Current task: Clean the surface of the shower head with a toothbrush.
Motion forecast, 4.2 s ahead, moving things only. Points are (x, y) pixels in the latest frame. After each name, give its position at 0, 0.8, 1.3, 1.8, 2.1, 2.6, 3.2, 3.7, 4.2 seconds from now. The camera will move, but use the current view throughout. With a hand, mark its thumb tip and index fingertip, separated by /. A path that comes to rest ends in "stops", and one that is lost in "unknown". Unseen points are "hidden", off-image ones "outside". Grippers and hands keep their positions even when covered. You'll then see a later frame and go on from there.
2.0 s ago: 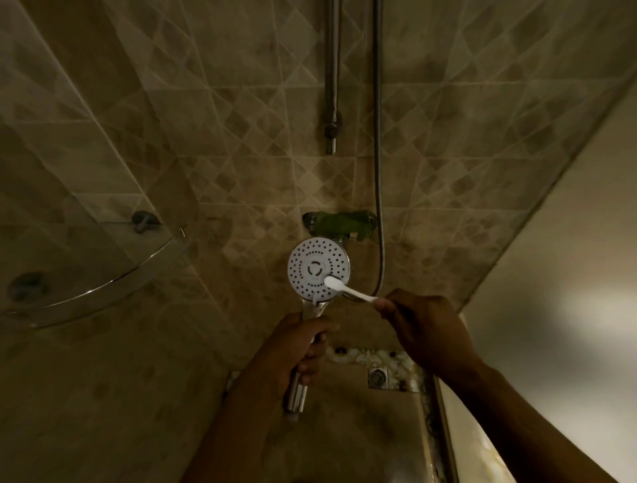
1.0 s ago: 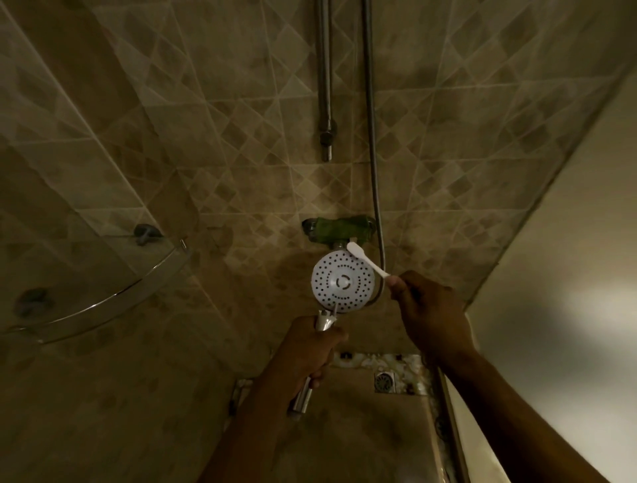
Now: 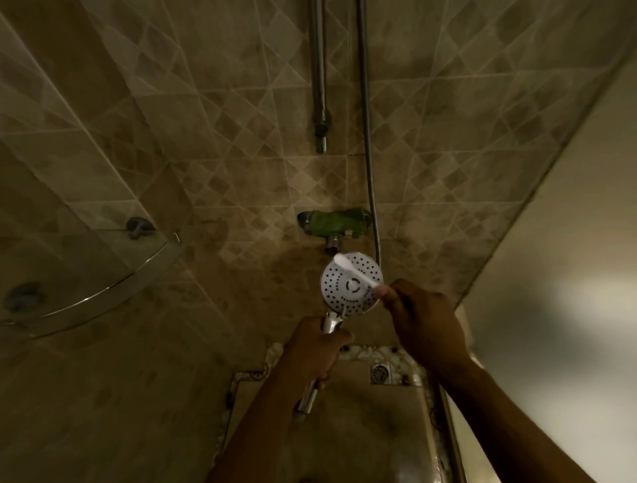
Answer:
white toothbrush: (366, 279) (358, 308) (350, 326) (355, 317) (364, 304) (360, 316) (366, 308) (366, 299) (369, 291)
right hand: (380, 287)/(379, 300) (373, 316)/(369, 323) (368, 325)/(368, 335) (372, 322)/(377, 336) (377, 312)/(384, 326) (377, 322)/(382, 337) (382, 314)/(387, 327) (383, 306)/(382, 315) (384, 299)/(387, 319)

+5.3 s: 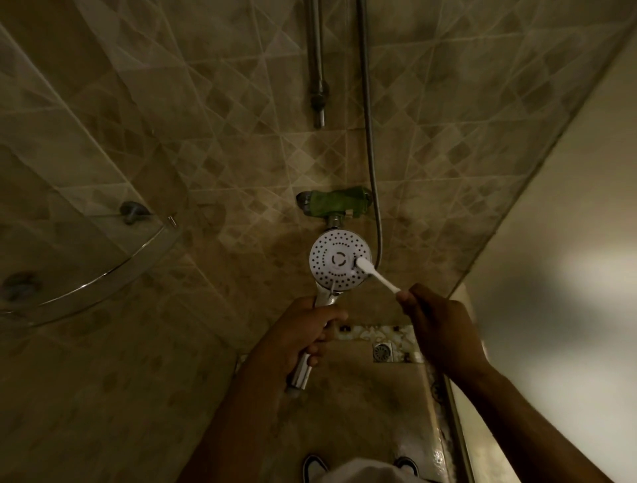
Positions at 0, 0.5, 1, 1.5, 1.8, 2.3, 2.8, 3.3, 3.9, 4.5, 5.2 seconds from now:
chrome handheld shower head: (337, 270) (335, 263) (333, 261) (339, 262) (337, 265) (342, 277) (350, 280) (354, 285) (352, 283) (354, 279) (351, 284)
white toothbrush: (385, 282) (368, 287) (374, 274) (379, 273) (384, 268) (383, 275) (377, 270) (378, 274) (378, 274) (379, 269) (372, 281)
left hand: (345, 313)/(337, 322) (347, 305)/(333, 315) (350, 299)/(334, 311) (354, 301)/(337, 313) (349, 307)/(334, 317) (350, 320)/(342, 330) (351, 318)/(345, 326) (352, 321)/(347, 326) (349, 320)/(345, 323) (354, 316)/(350, 320) (346, 317)/(344, 318)
right hand: (403, 291)/(402, 309) (383, 297)/(383, 311) (391, 286)/(391, 300) (395, 285)/(398, 302) (399, 279)/(400, 296) (400, 284)/(402, 301) (391, 279)/(394, 300) (393, 283)/(396, 304) (393, 279)/(396, 301) (394, 275)/(399, 298) (390, 291)/(398, 312)

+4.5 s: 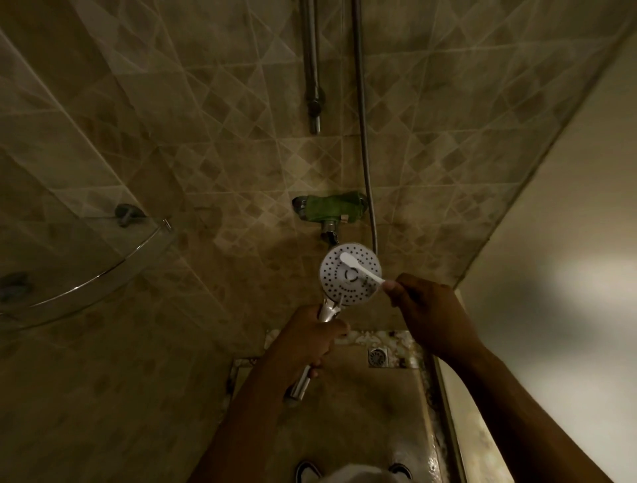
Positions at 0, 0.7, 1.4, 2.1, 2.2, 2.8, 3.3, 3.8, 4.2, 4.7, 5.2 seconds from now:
chrome handheld shower head: (347, 284) (344, 289) (343, 295) (345, 288) (347, 289) (349, 287) (356, 290) (356, 293) (351, 296) (343, 286) (338, 280)
white toothbrush: (371, 275) (364, 286) (362, 298) (378, 296) (387, 284) (373, 295) (366, 287) (372, 287) (392, 280) (394, 282) (389, 288)
right hand: (386, 281)/(390, 303) (382, 297)/(389, 317) (382, 305)/(389, 322) (397, 301)/(405, 322) (405, 293)/(410, 313) (390, 302)/(398, 323) (384, 291)/(384, 301) (388, 295)/(390, 311) (409, 288)/(410, 308) (408, 297)/(410, 316) (404, 300)/(400, 316)

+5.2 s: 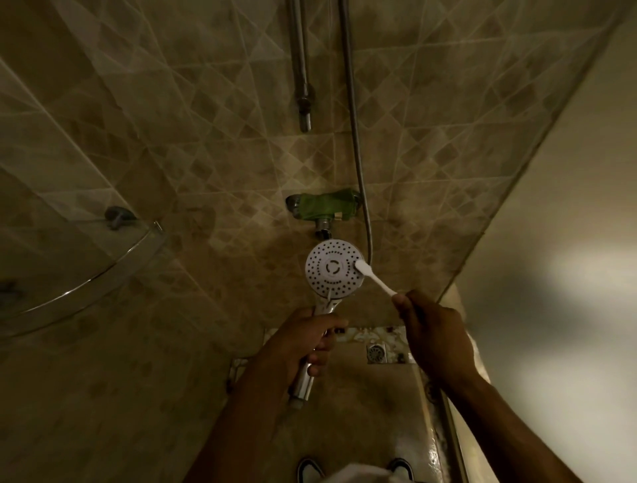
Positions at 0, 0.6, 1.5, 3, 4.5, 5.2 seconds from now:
chrome handheld shower head: (331, 279) (328, 274) (346, 290) (332, 270) (330, 271) (200, 268)
white toothbrush: (382, 285) (360, 298) (358, 284) (374, 273) (357, 273) (252, 269)
left hand: (347, 322)/(336, 328) (342, 319)/(334, 327) (345, 328)/(337, 331) (343, 311)/(333, 320) (351, 314)/(343, 324) (233, 304)/(223, 312)
right hand: (397, 297)/(395, 313) (376, 308)/(378, 324) (373, 290)/(377, 300) (389, 281)/(391, 299) (393, 278)/(390, 298) (258, 268)/(253, 283)

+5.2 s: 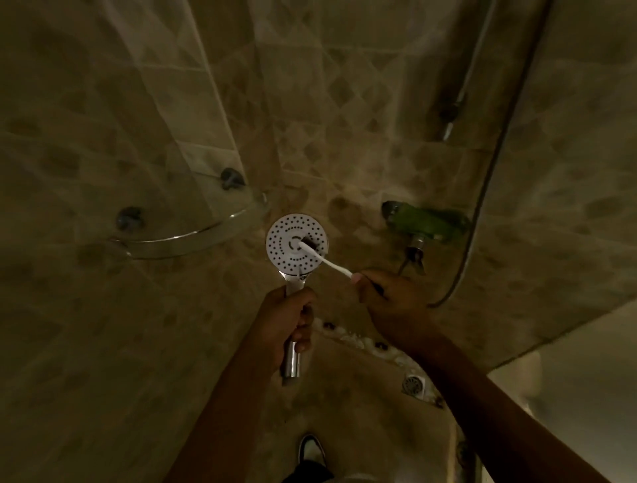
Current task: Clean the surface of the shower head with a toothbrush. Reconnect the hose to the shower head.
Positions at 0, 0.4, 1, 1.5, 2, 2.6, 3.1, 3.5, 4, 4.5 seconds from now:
chrome handheld shower head: (297, 254) (152, 214) (125, 219) (129, 217) (184, 195) (323, 50) outside outside outside outside
white toothbrush: (334, 266) (237, 196) (211, 216) (210, 219) (191, 222) stops
metal shower hose: (491, 174) (491, 174) (491, 174) (491, 174) (491, 174) (491, 174) (491, 174) (491, 174) (538, 13) outside
left hand: (316, 300)/(306, 304) (191, 252)/(177, 264) (160, 252)/(145, 263) (163, 250)/(146, 260) (211, 233)/(197, 243) (346, 114)/(331, 120) outside outside outside outside
right hand: (354, 274)/(346, 289) (235, 198)/(235, 199) (194, 206)/(197, 210) (189, 206)/(194, 210) (206, 181)/(195, 173) (363, 31)/(354, 22) outside outside outside outside

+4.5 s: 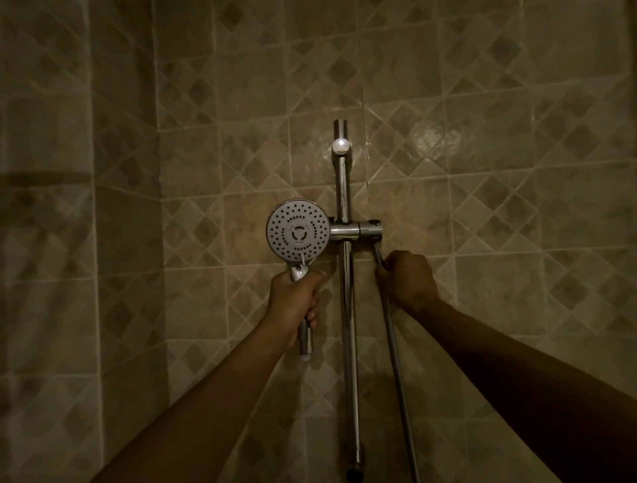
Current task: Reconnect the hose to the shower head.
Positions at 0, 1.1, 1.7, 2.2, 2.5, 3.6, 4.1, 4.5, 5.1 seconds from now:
chrome handheld shower head: (299, 241) (303, 251) (292, 279) (305, 385) outside outside outside outside outside
metal shower hose: (396, 368) (418, 371) (418, 429) outside outside outside outside outside outside
left hand: (323, 273)/(313, 286) (327, 284)/(317, 298) (317, 314)/(307, 328) (319, 435)/(306, 448) outside outside outside outside outside
right hand: (378, 265)/(383, 272) (400, 244)/(399, 254) (378, 284)/(372, 300) (380, 396)/(368, 414) outside outside outside outside outside

